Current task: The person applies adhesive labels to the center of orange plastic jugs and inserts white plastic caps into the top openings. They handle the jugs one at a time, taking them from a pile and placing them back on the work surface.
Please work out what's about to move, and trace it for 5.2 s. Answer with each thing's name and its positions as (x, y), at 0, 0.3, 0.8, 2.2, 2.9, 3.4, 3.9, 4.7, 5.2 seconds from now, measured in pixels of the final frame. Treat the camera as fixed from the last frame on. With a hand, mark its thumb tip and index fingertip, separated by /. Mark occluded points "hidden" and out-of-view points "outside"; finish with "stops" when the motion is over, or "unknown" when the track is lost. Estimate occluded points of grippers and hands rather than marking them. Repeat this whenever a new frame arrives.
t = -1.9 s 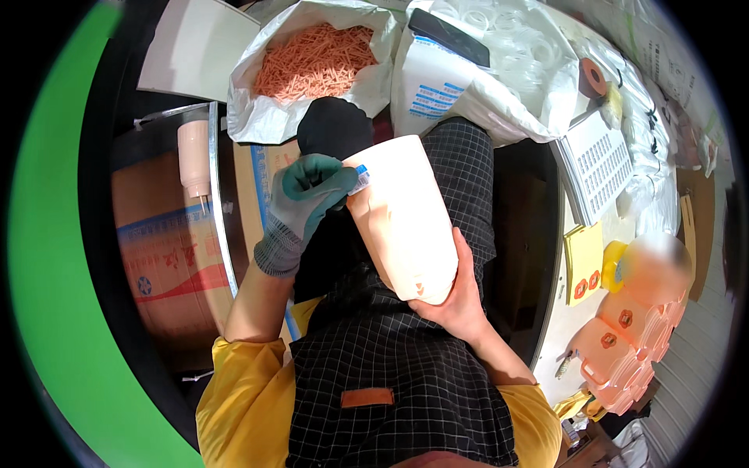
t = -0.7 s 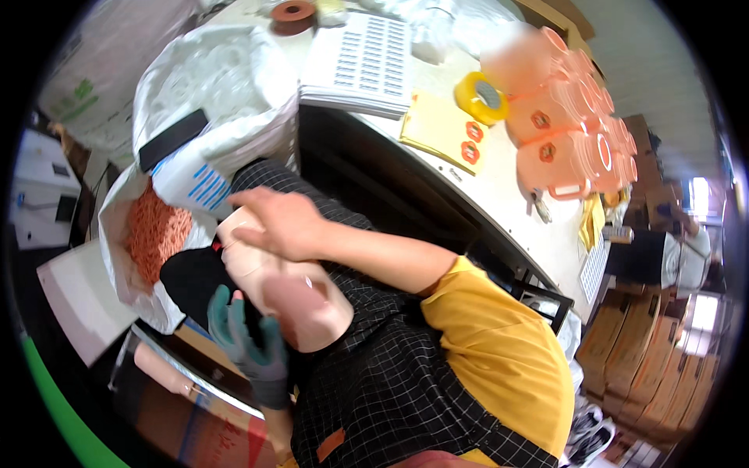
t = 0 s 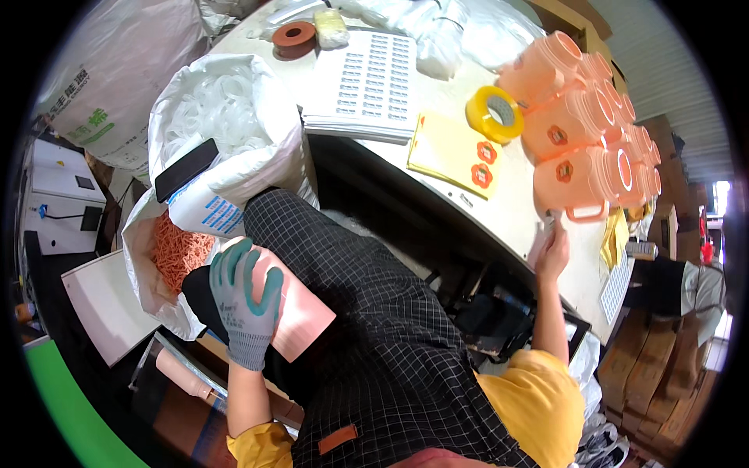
orange plastic jug: (281, 304) (280, 300) (280, 300) (287, 297) (277, 293) (277, 315) (288, 272) (288, 272) (249, 296)
small craft knife: (549, 222) (422, 115) (367, 63) (269, 284) (275, 274) (327, 254) (504, 168) (520, 189) (335, 255)
orange flower sticker: (481, 175) (481, 175) (481, 175) (481, 175) (481, 175) (481, 175) (481, 175) (483, 201) (346, 282)
small blue and white label: hidden hidden hidden hidden hidden (334, 333) (323, 300) (310, 308) (302, 312)
clear brand-name label: hidden hidden (358, 60) (273, 287) (274, 277) hidden hidden hidden hidden
left hand: (281, 271)/(261, 246) (372, 161)/(353, 111) (378, 155)/(362, 108) (315, 330)/(302, 325) (297, 324)/(275, 305) (213, 278)/(216, 269) (378, 189)/(361, 181) (463, 194)/(466, 155) (354, 340)/(315, 312)
right hand: (551, 230)/(554, 216) (420, 125)/(424, 109) (373, 71)/(374, 63) (300, 288)/(272, 282) (300, 282)/(276, 268) (342, 256)/(329, 239) (499, 167)/(504, 168) (494, 198)/(512, 189) (342, 269)/(352, 245)

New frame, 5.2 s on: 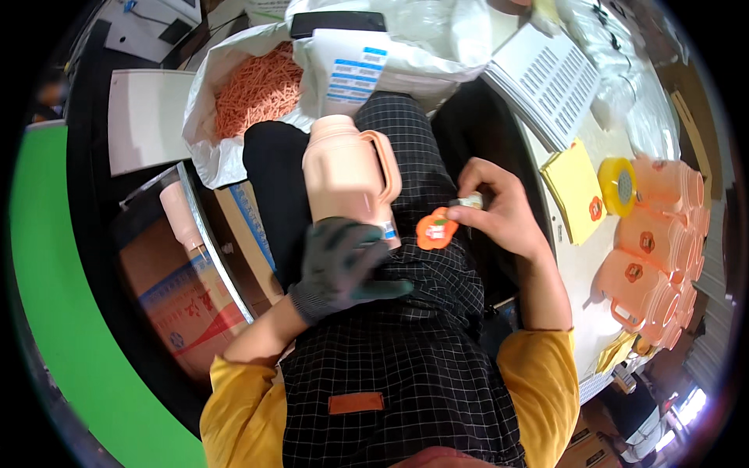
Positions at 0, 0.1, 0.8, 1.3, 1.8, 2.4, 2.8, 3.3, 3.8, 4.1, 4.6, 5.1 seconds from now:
orange plastic jug: (348, 181) (335, 192) (319, 195) (318, 197) (473, 231) (649, 323) (633, 329) stops
orange plastic jug: (181, 215) (181, 215) (181, 215) (181, 215) (181, 215) (181, 215) (181, 215) (194, 210) (168, 176) (298, 200) (306, 211) (233, 145)
small craft knife: (469, 202) (423, 188) (368, 160) (368, 148) (530, 249) hidden hidden hidden hidden (590, 323) stops
orange flower sticker: (437, 229) (392, 221) (337, 196) (345, 196) (429, 239) hidden hidden hidden hidden hidden hidden hidden
left hand: (406, 287)/(393, 239) (363, 268)/(333, 224) (343, 246)/(337, 221) (342, 244)/(346, 218) (377, 276)/(380, 260) (415, 263)/(427, 230) (260, 189)/(222, 172) (206, 228)/(182, 249) (188, 230)/(149, 233) (262, 235)/(263, 207) (312, 244)/(297, 228) (263, 187)/(187, 143)
right hand: (447, 215)/(469, 201) (402, 205)/(426, 189) (338, 181)/(365, 161) (343, 167)/(367, 133) (506, 235)/(510, 220) (631, 314)/(629, 323) (606, 312)/(601, 329) (578, 194)/(606, 186) (329, 192)/(308, 165) (281, 245)/(250, 173) (302, 255)/(281, 187) (250, 195)/(214, 134)

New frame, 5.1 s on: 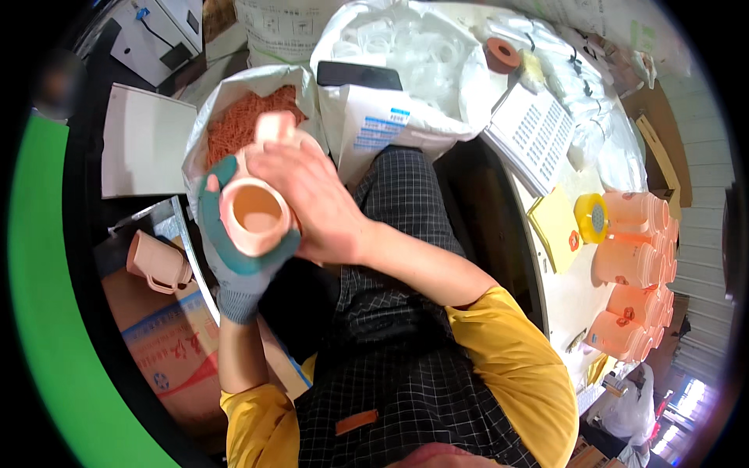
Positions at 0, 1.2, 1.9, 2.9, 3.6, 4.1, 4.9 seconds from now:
orange plastic jug: (267, 187) (347, 240) (346, 247) (385, 271) (381, 271) (383, 263) (383, 252)
sheet of blue and white labels: (374, 122) (374, 122) (374, 122) (374, 122) (381, 126) (346, 131) (350, 130)
left hand: (297, 232)/(219, 177) (368, 263)/(350, 235) (331, 256)/(322, 235) (406, 171)/(403, 148) (378, 129)/(370, 108) (337, 153)/(327, 136) (353, 135)/(353, 123)
right hand: (279, 238)/(259, 173) (364, 251)/(368, 233) (355, 285)/(355, 258) (437, 310)/(445, 255) (434, 321)/(442, 257) (438, 286)/(435, 245) (365, 141)/(356, 134)

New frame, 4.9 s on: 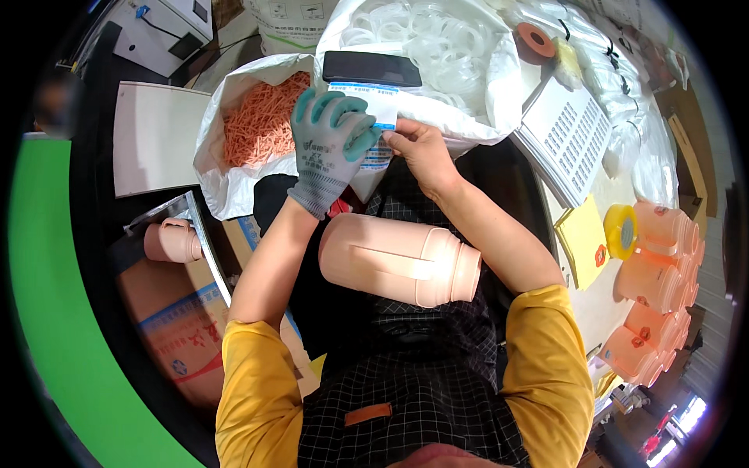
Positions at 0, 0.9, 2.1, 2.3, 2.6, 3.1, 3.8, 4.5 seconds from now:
orange plastic jug: (398, 261) (370, 259) (378, 278) (383, 264) (373, 257) (375, 254) (375, 254) (377, 260)
small craft knife: (591, 356) (591, 356) (591, 356) (591, 356) (591, 356) (613, 240) (607, 131) (415, 257)
small blue and white label: (382, 125) (310, 254) hidden hidden hidden hidden hidden hidden
clear brand-name label: hidden hidden hidden hidden hidden hidden (588, 110) (386, 250)
left hand: (369, 133)/(368, 120) (289, 274)/(287, 264) (342, 294)/(332, 270) (392, 273)/(383, 242) (376, 261)/(371, 232) (514, 220)/(533, 173) (534, 200)/(551, 158) (389, 294)/(380, 285)
right hand: (382, 137)/(373, 129) (420, 325)/(443, 248) (360, 218)/(373, 190) (383, 212)/(386, 188) (595, 315)/(606, 315) (597, 233)/(607, 228) (586, 119)/(585, 110) (408, 262)/(395, 247)

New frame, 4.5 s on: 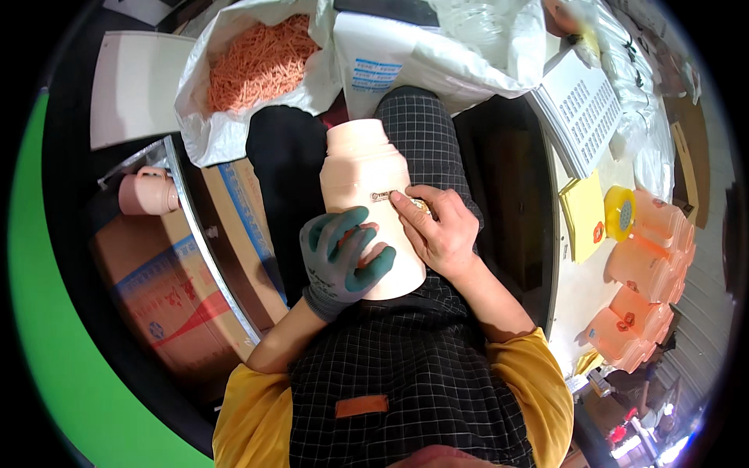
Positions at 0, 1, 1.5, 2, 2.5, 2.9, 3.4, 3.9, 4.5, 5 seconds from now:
orange plastic jug: (371, 208) (381, 208) (351, 212) (375, 196) (382, 182) (382, 182) (382, 182) (371, 196) (369, 194) (422, 225)
small craft knife: (418, 205) (407, 197) (396, 226) (575, 262) (590, 251) (618, 267) (523, 219) (402, 205) (419, 208) (490, 226)
orange flower sticker: (598, 232) (598, 232) (598, 232) (598, 232) (598, 232) (624, 259) (512, 187) (357, 190) (357, 197) (394, 234)
small blue and white label: hidden hidden hidden (374, 221) (386, 225) (397, 228) (414, 233) hidden hidden (438, 292)
clear brand-name label: (384, 197) (394, 194) (330, 192) hidden hidden hidden hidden hidden hidden hidden
left hand: (384, 246)/(376, 235) (398, 245)/(386, 225) (299, 149)/(292, 120) (384, 115)/(387, 72) (544, 257)/(569, 236) (546, 260)/(570, 236) (461, 305)/(480, 274) (358, 243)/(350, 208) (357, 242)/(361, 208) (377, 268)/(356, 256)
right hand: (406, 211)/(396, 193) (421, 205)/(417, 180) (378, 227)/(383, 195) (554, 246)/(565, 239) (579, 249)/(581, 247) (606, 259)/(615, 251) (510, 217)/(518, 198) (395, 212)/(375, 192) (429, 216)/(413, 189) (455, 231)/(457, 214)

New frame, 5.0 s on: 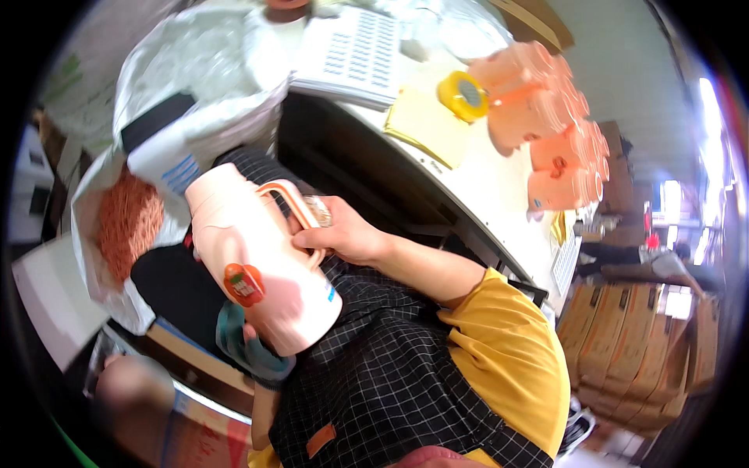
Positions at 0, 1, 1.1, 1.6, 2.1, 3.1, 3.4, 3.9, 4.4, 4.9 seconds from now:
orange plastic jug: (264, 260) (545, 154) stops
orange plastic jug: (126, 385) (126, 385) (126, 385) (126, 385) (126, 385) (126, 385) (126, 385) (132, 390) (120, 392) (229, 291)
small craft knife: (318, 213) (527, 190) stops
orange flower sticker: (243, 284) (538, 146) stops
left hand: (274, 315)/(236, 320) (325, 278)/(312, 239) (328, 278)/(317, 239) (324, 279)/(310, 244) (323, 277)/(308, 243) (331, 276)/(311, 241) (181, 304)/(144, 311) (144, 345)/(139, 350) (129, 360)/(120, 355) (209, 296)/(192, 265)
right hand: (296, 241)/(295, 227) (472, 173)/(499, 167) (439, 164)/(451, 146) (432, 153)/(433, 140) (434, 157)/(433, 144) (418, 183)/(414, 182) (384, 190)/(377, 191) (339, 189)/(338, 178) (237, 235)/(223, 213) (248, 288)/(247, 328)

